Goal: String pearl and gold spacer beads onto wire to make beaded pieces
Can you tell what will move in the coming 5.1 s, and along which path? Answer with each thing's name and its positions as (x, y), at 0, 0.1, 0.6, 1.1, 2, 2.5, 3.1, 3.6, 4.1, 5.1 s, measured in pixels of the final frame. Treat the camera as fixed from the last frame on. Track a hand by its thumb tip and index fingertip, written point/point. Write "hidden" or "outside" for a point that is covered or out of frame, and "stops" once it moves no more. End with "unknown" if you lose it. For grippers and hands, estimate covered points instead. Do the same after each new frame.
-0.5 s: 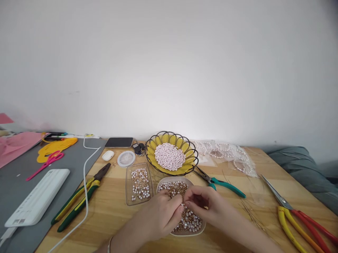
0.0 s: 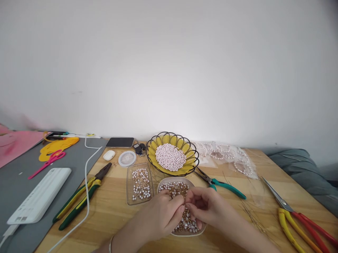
wire strung with pearl and gold beads: (185, 204) (185, 204) (184, 198) (182, 200) (182, 199) (179, 201) (178, 197) (178, 191) (176, 188) (174, 186)
left hand: (182, 204)/(181, 216) (182, 204)/(182, 216) (179, 201)/(181, 212) (178, 193)/(174, 208) (180, 195)/(179, 208) (172, 183)/(172, 195) (172, 185)/(172, 197) (173, 185)/(172, 196) (176, 183)/(172, 195) (175, 183)/(171, 193)
right hand: (184, 210)/(188, 210) (182, 209)/(189, 209) (175, 200)/(187, 203) (180, 194)/(185, 200) (185, 196)/(185, 207) (184, 189)/(186, 200) (184, 195)/(185, 200) (192, 182)/(194, 186) (191, 176)/(194, 183) (182, 169)/(186, 172)

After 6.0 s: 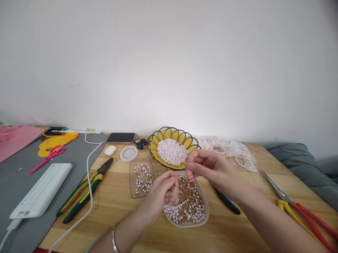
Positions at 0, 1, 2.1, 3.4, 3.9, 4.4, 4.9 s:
wire strung with pearl and gold beads: (180, 179) (180, 178) (174, 185) stops
left hand: (179, 176)/(174, 187) (179, 178)/(175, 188) (174, 174)/(171, 185) stops
right hand: (185, 164)/(190, 169) (183, 165)/(186, 170) (173, 188)/(176, 184) (174, 195)/(176, 190) (172, 194)/(178, 191) (174, 198)/(181, 193) (176, 195)/(182, 192)

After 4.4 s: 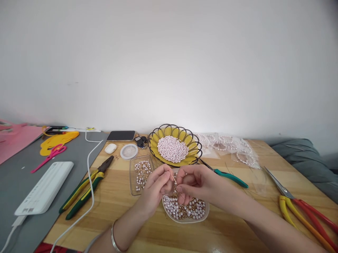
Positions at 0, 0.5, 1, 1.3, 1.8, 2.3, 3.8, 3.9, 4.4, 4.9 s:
left hand: (172, 170)/(171, 181) (172, 170)/(171, 181) (173, 171)/(171, 183) (174, 172)/(172, 184) (172, 171)/(181, 181) (176, 177)/(179, 184) (178, 180)/(178, 186) (178, 181)/(179, 186) (177, 178)/(181, 193) (173, 177)/(179, 187)
right hand: (174, 195)/(181, 190) (176, 192)/(182, 189) (178, 182)/(178, 179) (179, 178)/(180, 184) (180, 172)/(181, 180) (182, 169)/(184, 177) (182, 175)/(180, 184) (182, 175)/(182, 185) (182, 176)/(186, 190) (179, 176)/(182, 184)

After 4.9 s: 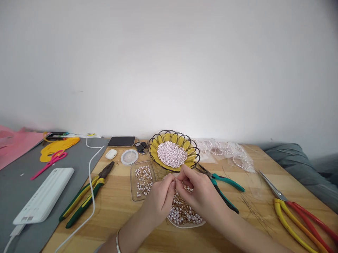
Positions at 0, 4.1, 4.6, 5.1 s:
left hand: (174, 182)/(179, 192) (175, 189)/(174, 201) (174, 186)/(175, 200) (174, 186)/(175, 199)

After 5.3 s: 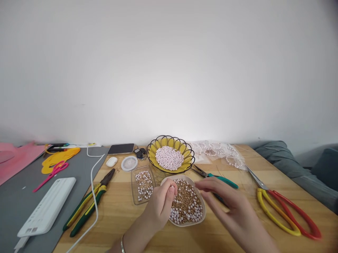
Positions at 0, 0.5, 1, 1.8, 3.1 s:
right hand: (204, 192)/(196, 191) (181, 183)/(178, 190) (184, 186)/(183, 196) (181, 189)/(183, 203) (182, 189)/(179, 193)

